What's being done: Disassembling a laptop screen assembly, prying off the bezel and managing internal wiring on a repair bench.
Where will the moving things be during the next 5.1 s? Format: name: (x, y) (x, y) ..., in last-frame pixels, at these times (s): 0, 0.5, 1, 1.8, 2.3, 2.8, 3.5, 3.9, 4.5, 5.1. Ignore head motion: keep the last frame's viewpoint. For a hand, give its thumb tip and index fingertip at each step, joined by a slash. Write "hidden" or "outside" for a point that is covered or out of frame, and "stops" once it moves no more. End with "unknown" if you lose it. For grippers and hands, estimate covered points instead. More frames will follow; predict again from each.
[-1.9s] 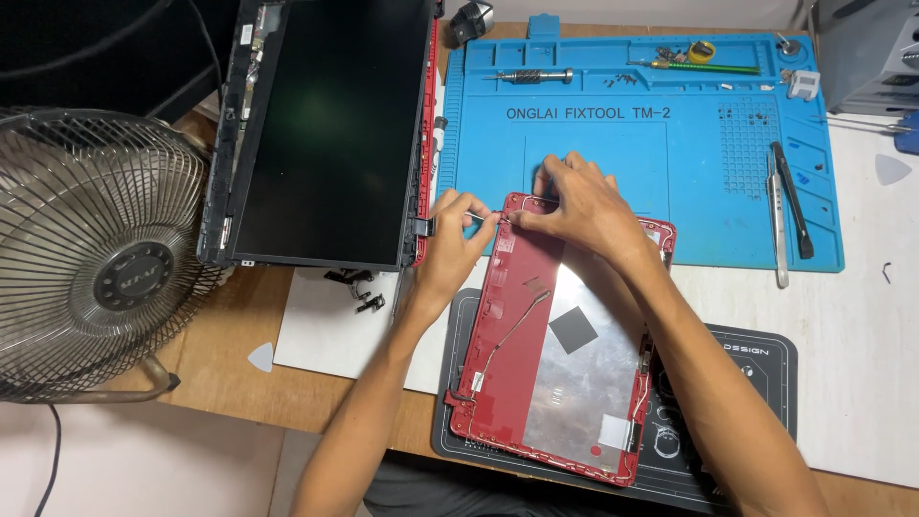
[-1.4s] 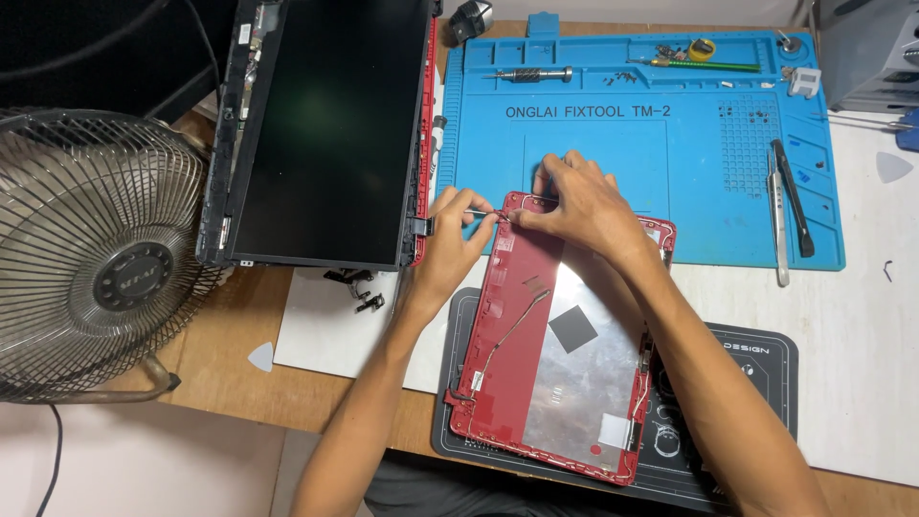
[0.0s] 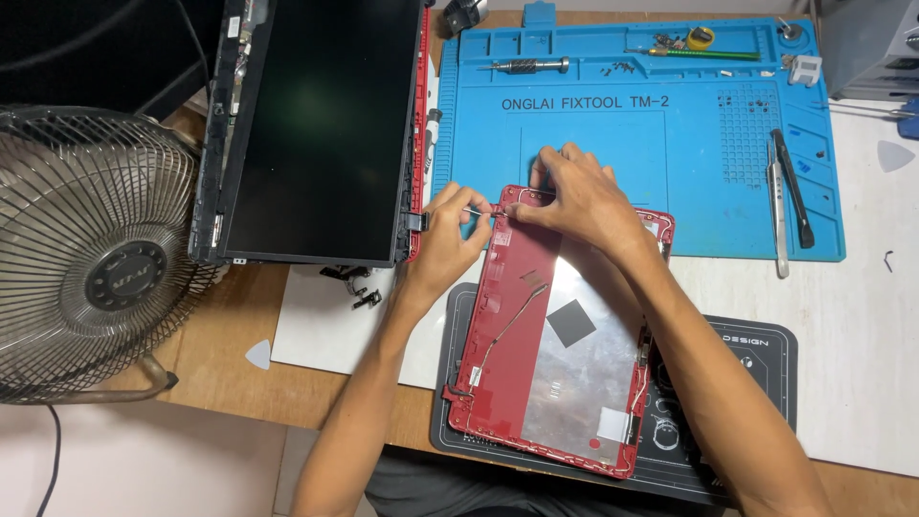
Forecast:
red laptop lid with wiring: (560, 330) (557, 331) (560, 332) (556, 335) (551, 335) (592, 256) (586, 203) (596, 212) stops
metal laptop hinge: (366, 299) (366, 299) (366, 299) (366, 299) (366, 299) (366, 299) (366, 299) (366, 299) (357, 301) (426, 340)
metal laptop hinge: (343, 274) (343, 274) (343, 274) (343, 274) (343, 274) (343, 274) (343, 274) (343, 274) (342, 276) (377, 310)
left hand: (485, 217)/(486, 214) (483, 222)/(484, 219) (490, 222)/(485, 235) (479, 262)/(455, 231) (494, 242)/(495, 223) (475, 251)/(475, 227) (507, 269)/(452, 256) (500, 315)/(460, 261) (324, 303)/(333, 280) (371, 346)/(378, 339)
right hand: (514, 219)/(538, 190) (514, 218)/(537, 191) (514, 218)/(537, 190) (545, 212)/(543, 208) (542, 209)/(533, 201) (762, 124)/(757, 90) (914, 111)/outside (677, 224)/(664, 214) (375, 336)/(363, 317) (460, 369)/(447, 364)

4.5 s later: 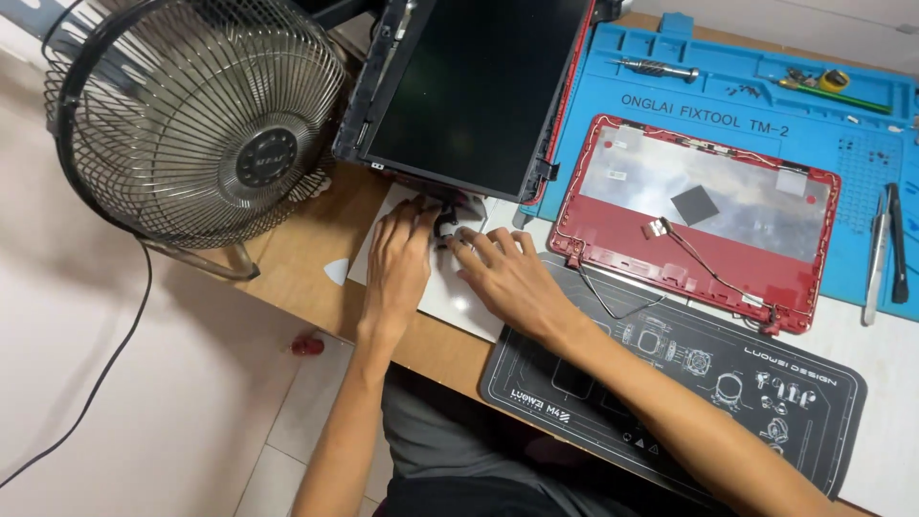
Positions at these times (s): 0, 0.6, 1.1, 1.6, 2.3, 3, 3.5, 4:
metal laptop hinge: (448, 238) (520, 283) (848, 328) (805, 326) (799, 327) (814, 337) hidden hidden
metal laptop hinge: (438, 213) (479, 248) (761, 306) (796, 279) (769, 257) (762, 232) stops
left hand: (422, 229)/(437, 210) (466, 274)/(476, 269) (740, 322)/(749, 324) (761, 303)/(770, 295) (725, 276)/(738, 273) (760, 349)/(803, 327) (770, 330)/(800, 323) (754, 312)/(775, 324)
right hand: (462, 272)/(456, 251) (553, 312)/(540, 305) (868, 362)/(866, 355) (822, 356)/(821, 353) (811, 355)/(808, 337) (831, 359)/(834, 333) (743, 106)/(748, 72) (685, 67)/(701, 49)

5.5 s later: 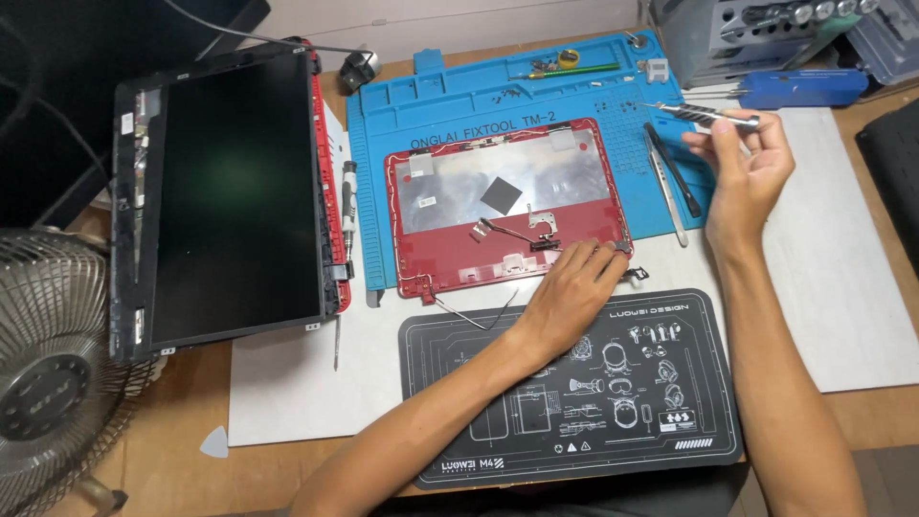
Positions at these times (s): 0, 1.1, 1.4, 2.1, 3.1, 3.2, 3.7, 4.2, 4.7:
black and silver precision screwdriver: (708, 116) (671, 123) (693, 116) (668, 204) (664, 216) (664, 214) (661, 220) (653, 216) (664, 209)
left hand: (599, 271)/(619, 264) (582, 271)/(621, 256) (593, 270)/(616, 252) (611, 259)/(607, 240) (604, 259)/(600, 258) (605, 260)/(599, 258) (604, 258)/(598, 257) (610, 263)/(602, 257) (599, 272)/(611, 261)
right hand: (721, 119)/(728, 120) (673, 127)/(678, 119) (706, 119)/(709, 115) (686, 193)/(680, 188) (678, 207)/(678, 202) (679, 208)/(679, 203) (666, 216)/(683, 209) (634, 233)/(697, 185) (645, 222)/(702, 188)

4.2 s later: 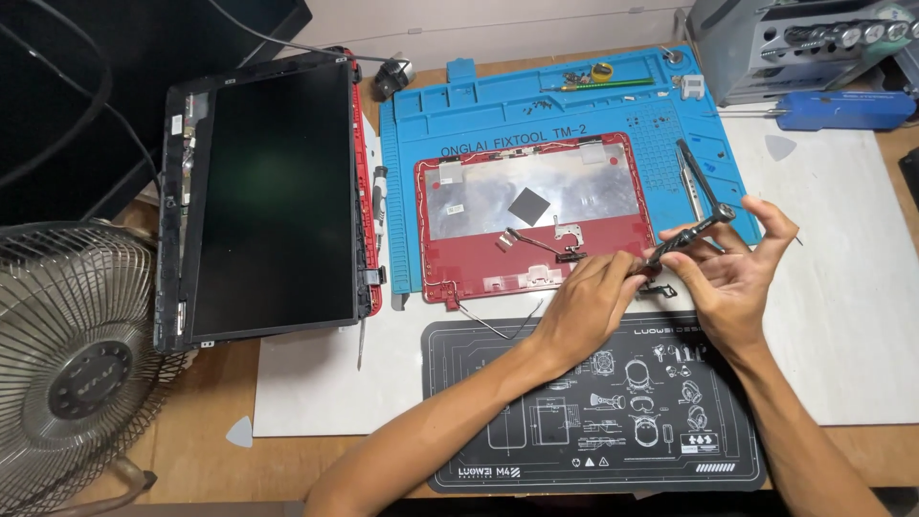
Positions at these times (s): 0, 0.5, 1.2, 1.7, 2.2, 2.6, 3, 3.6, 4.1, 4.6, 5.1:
black and silver precision screwdriver: (688, 237) (700, 230) (701, 247) (690, 252) (691, 248) (701, 256) (697, 255) (691, 244) (693, 250) (680, 246) (688, 243)
left hand: (641, 282)/(633, 276) (628, 290)/(642, 280) (627, 291)/(652, 270) (621, 293)/(650, 270) (619, 292)/(651, 269) (620, 292)/(651, 270) (619, 294)/(651, 271) (620, 296)/(651, 271) (618, 305)/(647, 266) (622, 303)/(648, 269) (626, 294)/(653, 270)
right hand: (667, 254)/(737, 209) (679, 243)/(741, 212) (682, 257)/(728, 238) (671, 260)/(710, 245) (683, 255)/(711, 238) (682, 258)/(726, 242) (678, 260)/(723, 243) (673, 256)/(712, 230) (666, 265)/(726, 241) (667, 265)/(700, 233) (669, 250)/(684, 240)

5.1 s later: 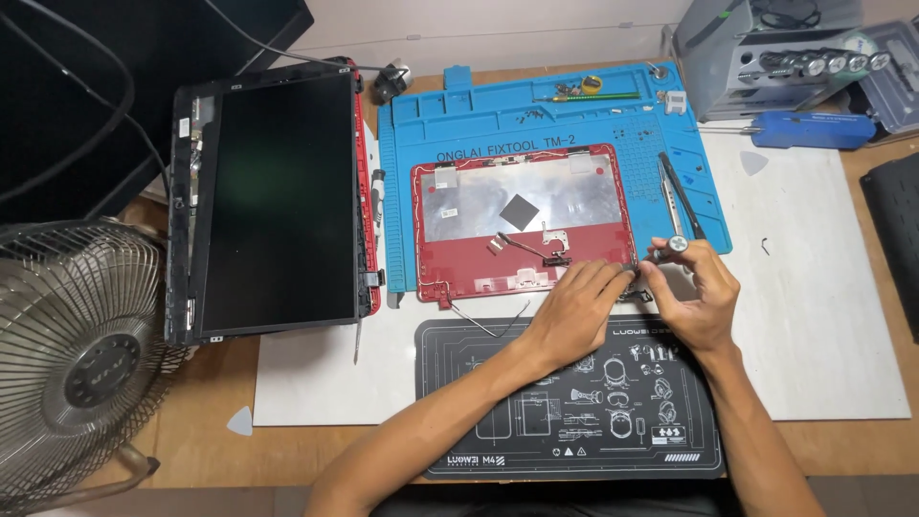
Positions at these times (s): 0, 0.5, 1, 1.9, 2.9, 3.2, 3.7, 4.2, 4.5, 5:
black and silver precision screwdriver: (662, 253) (715, 203) (678, 154) (690, 208) (655, 264) (653, 266) (655, 267) (655, 258) (687, 237) (665, 241)
left hand: (606, 298)/(631, 276) (600, 297)/(631, 275) (598, 296)/(628, 276) (613, 288)/(615, 273) (603, 280)/(596, 277) (601, 279)/(594, 277) (604, 280)/(592, 281) (610, 282)/(598, 267) (619, 297)/(612, 275) (607, 288)/(610, 276)
right hand: (646, 259)/(659, 250) (691, 205)/(709, 189) (661, 154)/(675, 146) (677, 212)/(687, 198) (641, 270)/(653, 254) (641, 270)/(654, 255) (642, 271)/(652, 257) (642, 268)/(657, 239) (674, 242)/(718, 232) (656, 248)/(683, 232)

